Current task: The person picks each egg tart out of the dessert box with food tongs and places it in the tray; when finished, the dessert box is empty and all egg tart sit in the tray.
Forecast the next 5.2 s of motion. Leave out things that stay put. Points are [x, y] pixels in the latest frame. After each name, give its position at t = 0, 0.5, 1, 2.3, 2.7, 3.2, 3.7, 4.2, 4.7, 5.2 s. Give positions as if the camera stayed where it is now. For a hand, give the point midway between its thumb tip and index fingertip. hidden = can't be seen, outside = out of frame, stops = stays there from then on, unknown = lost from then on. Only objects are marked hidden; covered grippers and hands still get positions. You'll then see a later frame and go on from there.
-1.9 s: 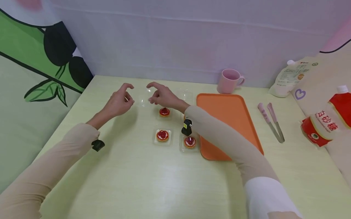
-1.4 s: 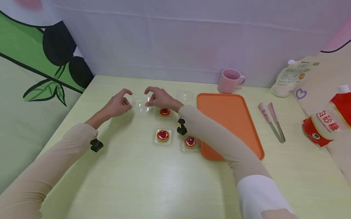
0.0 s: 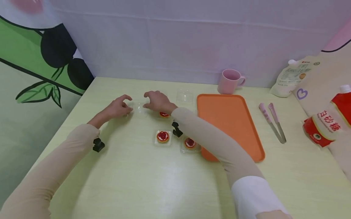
left hand: [128, 105] [124, 101] [138, 103] [181, 141] [183, 142] [182, 141] stops
right hand: [140, 102] [147, 99] [161, 97] [186, 140] stops

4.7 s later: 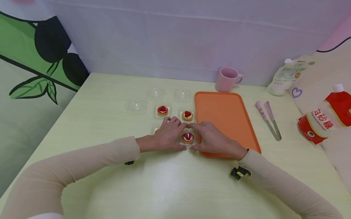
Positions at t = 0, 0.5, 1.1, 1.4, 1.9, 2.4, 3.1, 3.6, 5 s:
clear plastic dessert box lid: [188, 137] [188, 137] [188, 137] [188, 137] [188, 136] [190, 131] [205, 127] [203, 125] [182, 102]
left hand: [182, 137] [182, 137] [183, 138] [182, 138] [183, 138] [183, 136] [182, 138] [183, 135] [173, 97]
right hand: [183, 138] [183, 138] [184, 139] [184, 139] [184, 138] [188, 134] [199, 128] [198, 125] [184, 98]

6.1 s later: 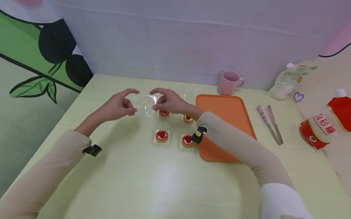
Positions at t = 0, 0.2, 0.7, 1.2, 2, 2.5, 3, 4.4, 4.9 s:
clear plastic dessert box lid: [145, 105] [139, 110] [131, 123] [128, 125] [128, 128] stops
pink-tipped metal food tongs: [270, 125] [270, 125] [270, 125] [270, 125] [270, 125] [270, 125] [270, 125] [253, 101] [207, 97]
left hand: [134, 102] [127, 108] [122, 121] [118, 123] [119, 108] [153, 110] [159, 110] stops
right hand: [146, 101] [139, 107] [132, 120] [128, 122] [165, 95] [227, 88] [262, 105] [241, 95] [203, 99]

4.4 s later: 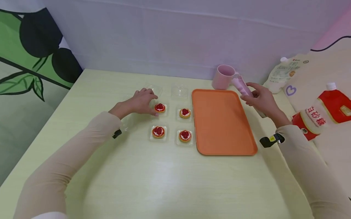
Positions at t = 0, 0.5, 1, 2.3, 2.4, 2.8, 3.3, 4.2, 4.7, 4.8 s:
pink-tipped metal food tongs: [250, 97] [206, 94] [182, 101] [167, 99] [164, 99] [165, 96] stops
right hand: [237, 90] [200, 94] [173, 104] [170, 99] [166, 96] [158, 96] stops

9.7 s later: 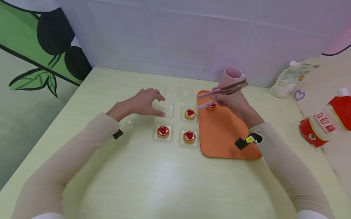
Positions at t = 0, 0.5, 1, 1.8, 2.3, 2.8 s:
pink-tipped metal food tongs: [222, 94] [197, 106] [180, 113] [174, 117] [209, 96] [243, 95]
egg tart with red topping: [163, 131] [163, 131] [163, 131] [162, 131] [190, 107] [227, 104]
left hand: [160, 109] [155, 127] [155, 131] stops
right hand: [206, 95] [184, 107] [168, 117] [163, 122] [195, 99] [230, 95]

